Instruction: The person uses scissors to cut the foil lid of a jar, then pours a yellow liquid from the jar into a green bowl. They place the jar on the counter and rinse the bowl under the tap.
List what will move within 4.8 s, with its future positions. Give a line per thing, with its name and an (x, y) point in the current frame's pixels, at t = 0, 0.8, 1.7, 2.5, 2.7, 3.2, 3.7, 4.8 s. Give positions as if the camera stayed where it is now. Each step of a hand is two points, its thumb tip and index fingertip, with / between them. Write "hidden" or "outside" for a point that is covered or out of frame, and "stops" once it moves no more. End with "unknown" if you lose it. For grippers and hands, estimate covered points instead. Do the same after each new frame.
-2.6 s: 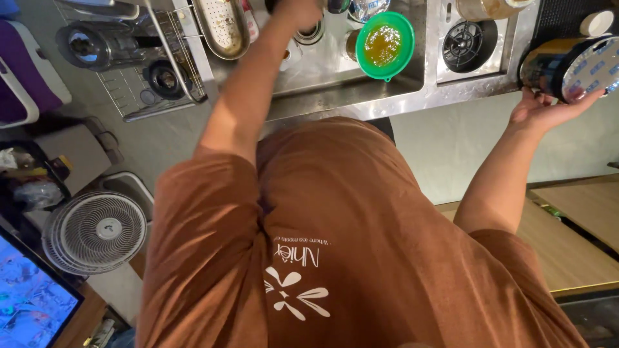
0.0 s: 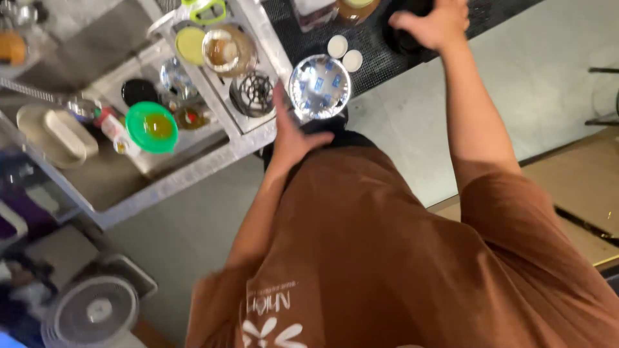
dark-labelled jar with foil seal: (319, 89) (338, 96) (369, 96) (394, 94) (410, 94) (409, 94) (109, 257) (109, 257)
black jar lid with colourful label: (408, 27) (341, 89) (377, 94) (400, 85) (409, 85) (403, 67) (335, 101) (335, 101)
green plastic funnel: (152, 127) (152, 127) (152, 127) (152, 127) (152, 127) (152, 127) (152, 127) (100, 204)
left hand: (328, 135)/(272, 87) (358, 109)/(326, 59) (392, 109)/(374, 53) (396, 103)/(380, 50) (398, 94)/(388, 52) (392, 94)/(377, 45) (221, 175)/(213, 168) (129, 200)/(122, 197)
right hand: (392, 29)/outside (348, 129)/(351, 54) (396, 114)/(362, 102) (377, 117)/(376, 68) (378, 116)/(370, 80) (359, 82)/(389, 34) (262, 144)/(262, 141) (184, 170)/(172, 139)

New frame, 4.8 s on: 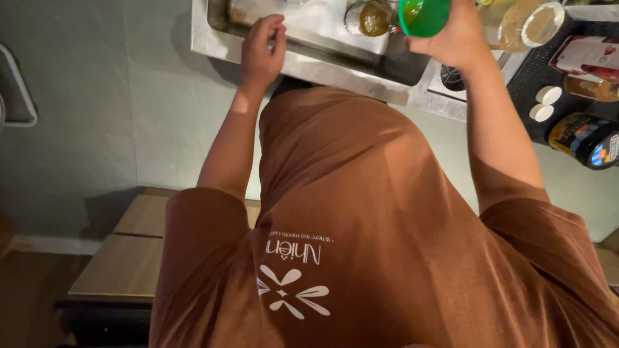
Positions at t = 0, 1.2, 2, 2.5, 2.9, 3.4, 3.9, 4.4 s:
green plastic funnel: (424, 14) (419, 7) outside outside hidden hidden hidden hidden
swing-top glass bottle of yellow syrup: (371, 18) (371, 18) (371, 18) (371, 18) (371, 18) (376, 0) outside outside
left hand: (281, 28)/(279, 16) (287, 32)/(289, 27) (284, 35)/(286, 29) (284, 34)/(286, 28) (286, 35)/(288, 30) (283, 39)/(285, 30) (285, 39)/(288, 31) (287, 36)/(289, 27)
right hand: (408, 42)/outside (408, 40)/outside (418, 28)/outside outside unknown

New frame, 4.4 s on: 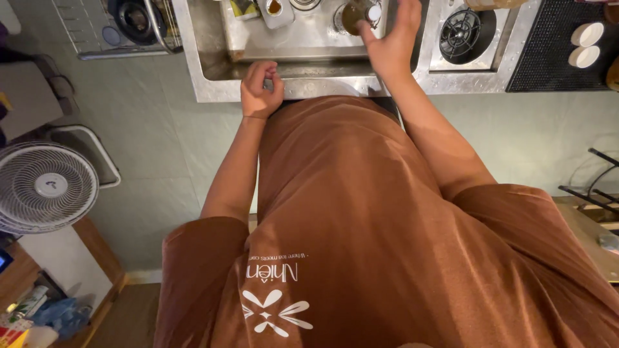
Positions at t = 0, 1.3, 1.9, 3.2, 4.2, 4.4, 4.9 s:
swing-top glass bottle of yellow syrup: (357, 16) (357, 16) hidden (332, 15) (343, 31) (355, 27) (338, 29)
left hand: (274, 73)/(274, 64) outside (362, 42)/(359, 26) outside (327, 25)/(328, 26) (341, 21)/(334, 16) (343, 47)/(333, 12)
right hand: (364, 21)/outside outside (322, 4)/(333, 6) (335, 35)/outside (346, 10)/(344, 8) outside (332, 12)/(329, 9)

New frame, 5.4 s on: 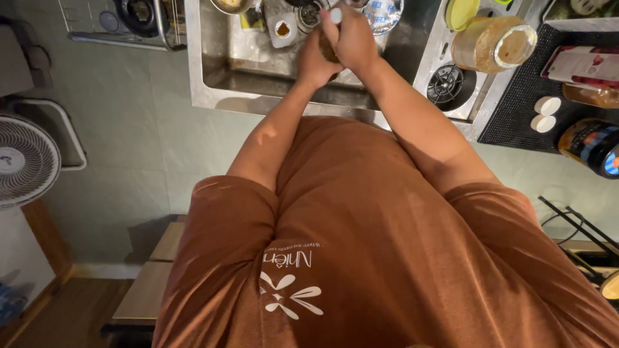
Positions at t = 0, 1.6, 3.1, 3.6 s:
swing-top glass bottle of yellow syrup: (332, 41) (325, 31) (343, 90) (392, 99)
left hand: (348, 63)/(332, 27) (346, 55)/(324, 17) (349, 109)/(344, 66) (383, 118)/(398, 66)
right hand: (325, 13)/(333, 16) (343, 26)/(330, 9) (435, 53)/(424, 22) (394, 93)/(406, 89)

